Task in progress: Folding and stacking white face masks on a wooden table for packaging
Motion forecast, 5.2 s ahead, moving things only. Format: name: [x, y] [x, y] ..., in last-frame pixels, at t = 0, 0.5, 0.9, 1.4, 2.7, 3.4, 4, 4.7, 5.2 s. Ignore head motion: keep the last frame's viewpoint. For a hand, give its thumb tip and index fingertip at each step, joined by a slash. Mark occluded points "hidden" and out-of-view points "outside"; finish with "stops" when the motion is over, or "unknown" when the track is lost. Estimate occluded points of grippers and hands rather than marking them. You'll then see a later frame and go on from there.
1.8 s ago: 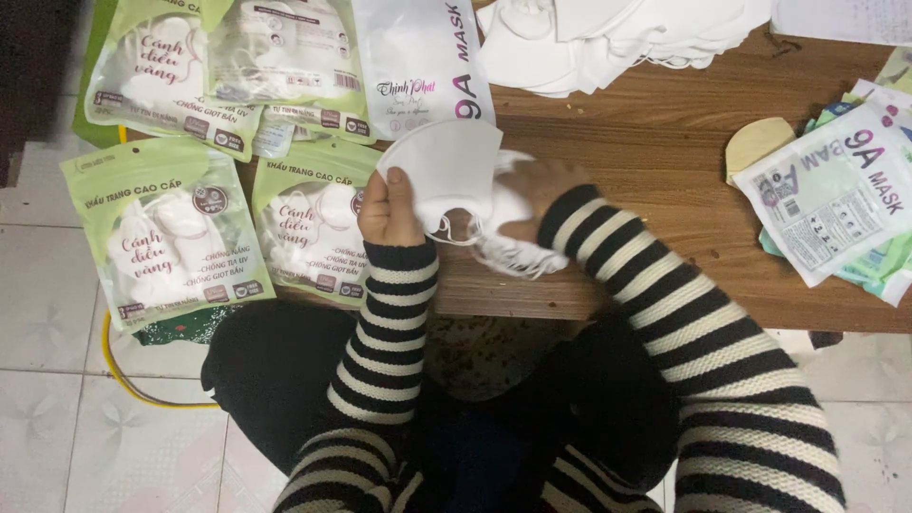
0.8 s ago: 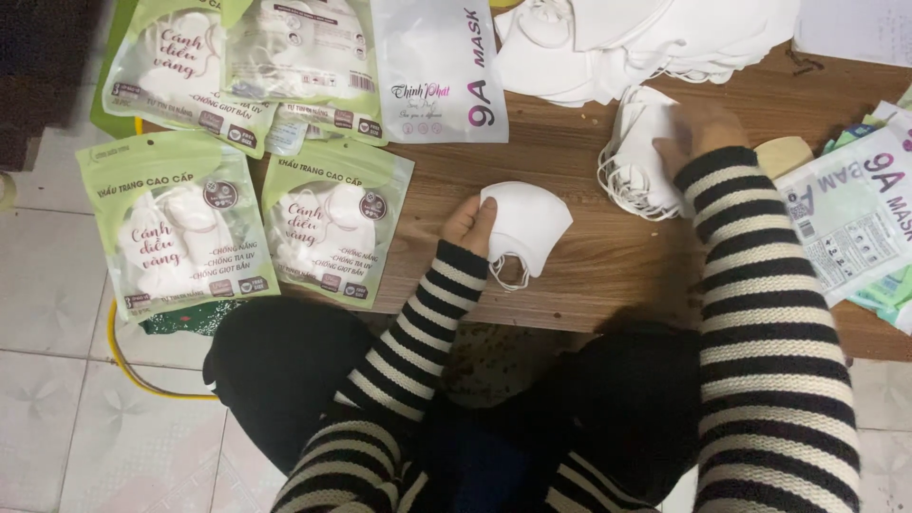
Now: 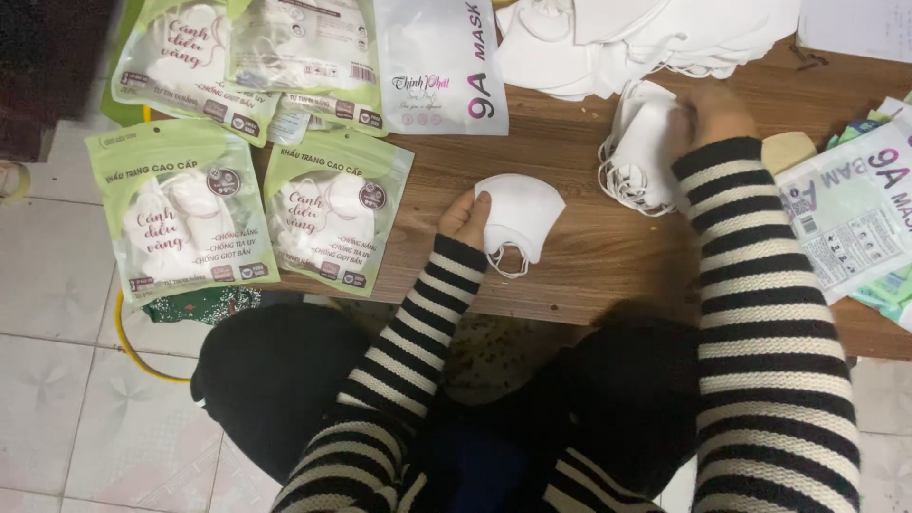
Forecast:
stack of folded white masks: [519, 215] [509, 209] [513, 227] [536, 217] [514, 209] [534, 220] [541, 216] [512, 205] [534, 219]
folded white mask: hidden [568, 221] [537, 236] hidden hidden hidden hidden hidden hidden
folded white mask: hidden hidden hidden hidden hidden hidden hidden [582, 183] [543, 222]
left hand: [485, 195]/[492, 184] [489, 191]/[505, 200] [498, 201]/[513, 194] [501, 194]/[516, 187] [495, 182]/[508, 177] [507, 187]/[517, 178] [506, 194]/[520, 184] [490, 183]/[499, 178] [503, 187]/[516, 182]
right hand: [683, 105]/[680, 108] [560, 184]/[561, 179] [523, 197]/[528, 192] [635, 128]/[639, 118] [569, 166]/[572, 158] [538, 178]/[543, 172] [637, 156]/[683, 114] [598, 154]/[605, 141] [536, 190]/[543, 185]

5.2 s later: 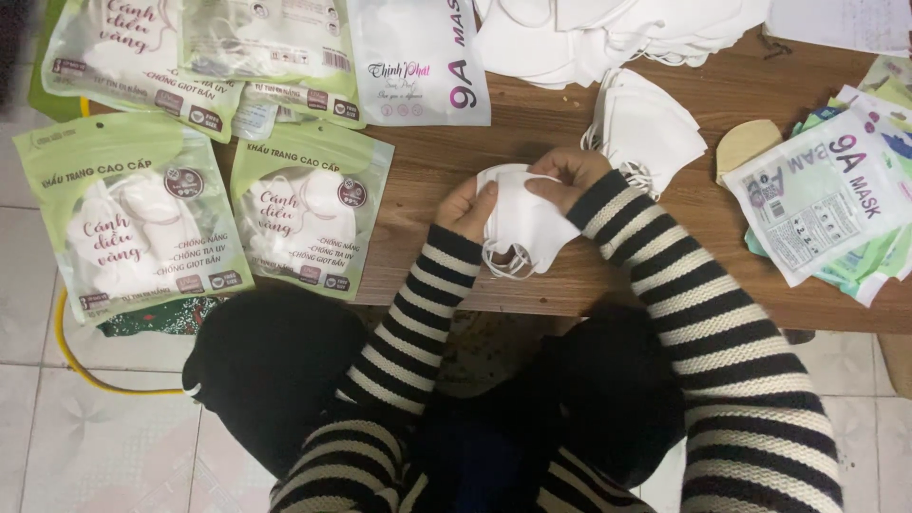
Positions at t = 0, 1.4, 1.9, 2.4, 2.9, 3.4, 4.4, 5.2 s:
folded white mask: hidden hidden hidden [593, 143] [529, 219] hidden hidden hidden
right hand: [525, 184]/[532, 178] [630, 141]/[659, 105] [650, 131]/[656, 100] [620, 114]/[621, 109] [523, 177]/[525, 171] [615, 153]/[649, 109] [519, 200]/[532, 190] [521, 192]/[531, 183]

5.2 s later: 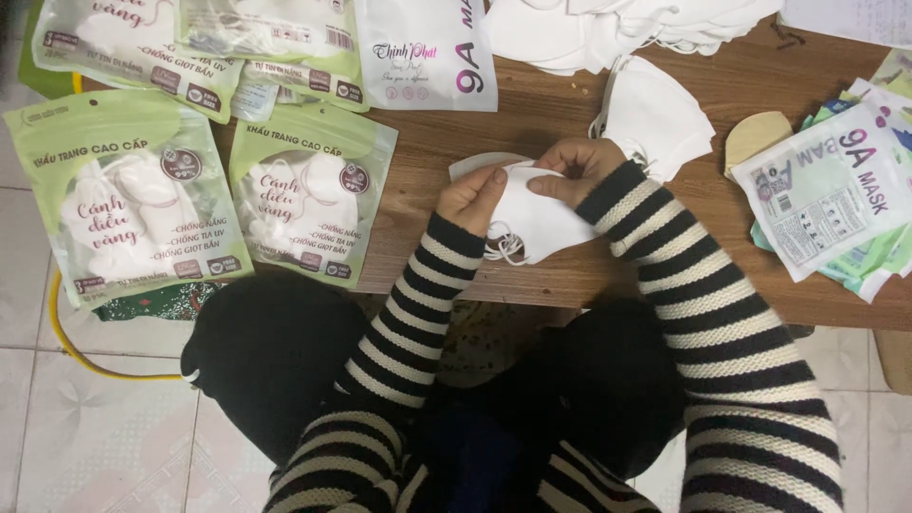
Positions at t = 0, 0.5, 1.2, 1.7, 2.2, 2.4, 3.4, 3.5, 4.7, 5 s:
stack of folded white masks: [530, 211] [532, 209] [491, 165] [492, 170] [470, 161] [501, 179] [480, 167] [481, 166] [510, 190] [470, 166]
small bunch of white masks: hidden hidden hidden [555, 164] hidden hidden [531, 170] stops
folded white mask: hidden hidden hidden hidden [546, 159] [521, 179] hidden hidden hidden hidden
left hand: [502, 170]/[520, 170] [518, 183]/[523, 170] [436, 147]/[443, 140] [449, 148]/[451, 136] [449, 152]/[456, 133] [462, 159]/[470, 139] [438, 155]/[445, 138] [434, 153]/[441, 136] [486, 173]/[466, 123] [448, 172]/[461, 150]
right hand: [529, 184]/[539, 175] [526, 186]/[537, 175] [549, 155]/[554, 139] [566, 150]/[574, 134] [584, 119]/[585, 120] [545, 139]/[551, 133] [541, 173]/[566, 121] [542, 171]/[565, 123] [532, 155]/[538, 150] [552, 150]/[561, 117]

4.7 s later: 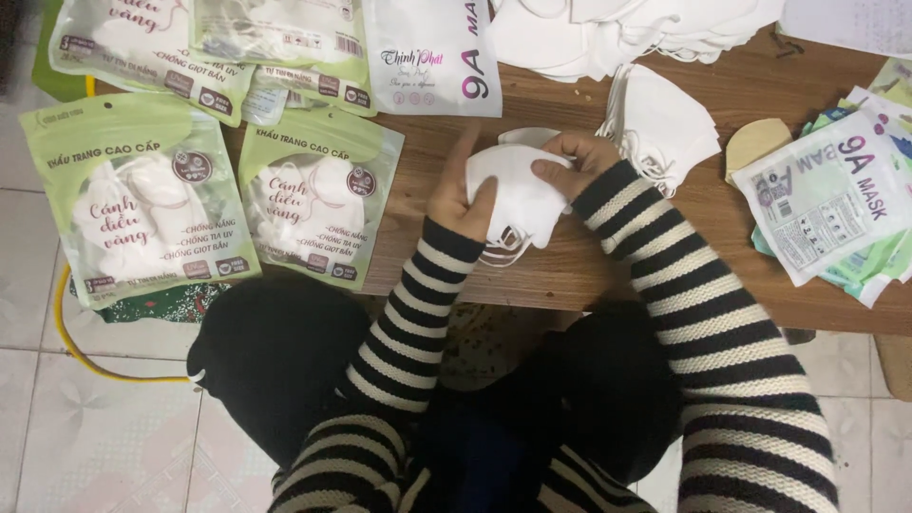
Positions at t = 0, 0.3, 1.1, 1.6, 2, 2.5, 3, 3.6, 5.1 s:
stack of folded white masks: [513, 192] [473, 168] [462, 164] [507, 201] [474, 170] [452, 161] [502, 201] [477, 183] [489, 145]
folded white mask: hidden hidden hidden hidden hidden [539, 164] [511, 204] hidden hidden
folded white mask: hidden hidden hidden hidden hidden hidden [526, 134] [536, 156] hidden
left hand: [490, 175]/[470, 127] [452, 174]/[465, 153] [462, 161]/[459, 143] [495, 177]/[487, 172] [459, 165]/[460, 156] [444, 157]/[445, 145] [467, 168]/[486, 183] [463, 169]/[460, 162] [452, 126]/[458, 125]
right hand: [534, 158]/[540, 154] [554, 154]/[563, 122] [568, 136]/[574, 126] [533, 182]/[537, 168] [554, 173]/[557, 131] [570, 136]/[569, 122] [523, 171]/[526, 161] [542, 167]/[572, 143] [645, 156]/[647, 137]

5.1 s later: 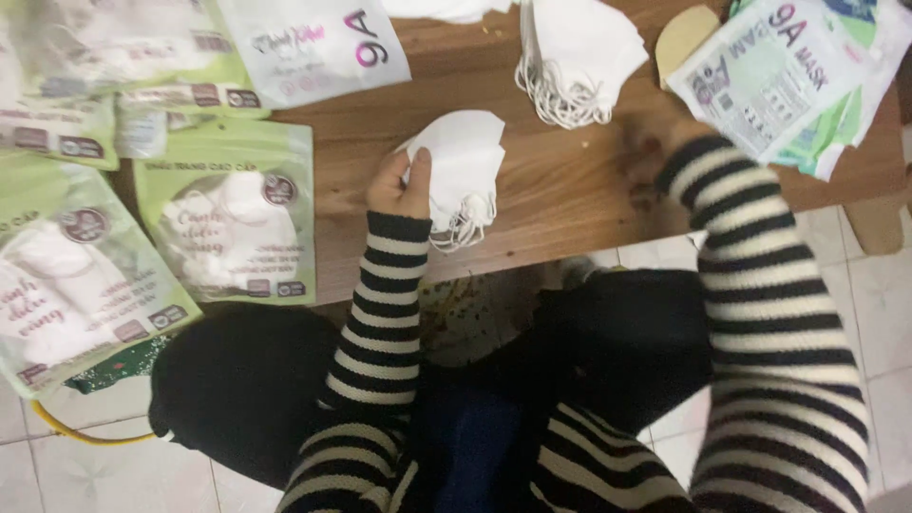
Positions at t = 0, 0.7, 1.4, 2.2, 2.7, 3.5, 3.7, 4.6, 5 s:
stack of folded white masks: [459, 168] [509, 224] [497, 219] [506, 220] [501, 214] [479, 210] [501, 211] [507, 212] [509, 218]
folded white mask: hidden hidden hidden hidden hidden [527, 199] [509, 208] hidden hidden
left hand: [422, 153]/[428, 152] [490, 200]/[493, 205] [468, 194]/[474, 194] [483, 191]/[484, 193] [472, 190]/[477, 180] [451, 182]/[468, 171] [458, 186]/[473, 176] [467, 192]/[482, 184] [469, 194]/[484, 184]
right hand: [609, 168]/[610, 151] [649, 258]/[650, 245] [486, 375]/[484, 373] [592, 176]/[630, 113] [604, 148]/[633, 99] [541, 157]/[545, 147] [527, 175]/[528, 169] [571, 131]/[572, 129] [596, 150]/[635, 116]

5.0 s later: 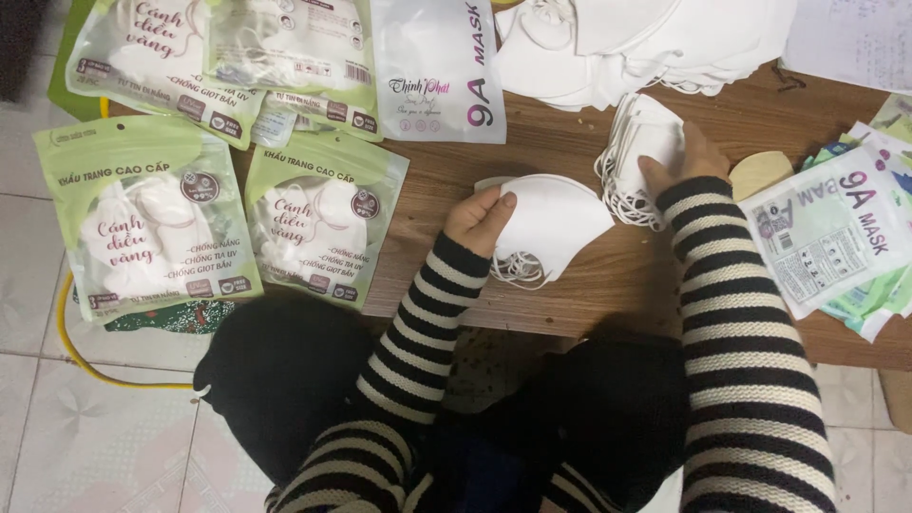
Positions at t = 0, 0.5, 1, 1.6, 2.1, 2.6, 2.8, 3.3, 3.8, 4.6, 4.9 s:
stack of folded white masks: [549, 224] [544, 222] [524, 212] [536, 227] [523, 206] [493, 182] [494, 182] [496, 186] [522, 200] [521, 209] [515, 206]
small bunch of white masks: hidden hidden hidden hidden hidden [526, 242] [528, 242] [578, 187] [613, 174] [606, 178] [606, 178]
folded white mask: hidden hidden [605, 189] [547, 230] hidden hidden hidden hidden hidden hidden hidden
left hand: [510, 195]/[525, 186] [504, 195]/[520, 188] [498, 188]/[513, 186] [514, 194]/[532, 190] [487, 179]/[496, 168] [448, 161]/[465, 156] [449, 164]/[464, 158] [456, 176]/[450, 170] [478, 174]/[485, 164] [485, 183]/[492, 175] [482, 185]/[490, 177]
right hand: [641, 159]/[687, 127] [645, 159]/[690, 118] [631, 142]/[635, 139] [542, 190]/[549, 186] [588, 145]/[577, 159] [519, 217]/[540, 171] [526, 215]/[546, 179] [585, 183]/[600, 156] [630, 176]/[653, 135] [638, 171]/[649, 151] [642, 149]/[650, 143]

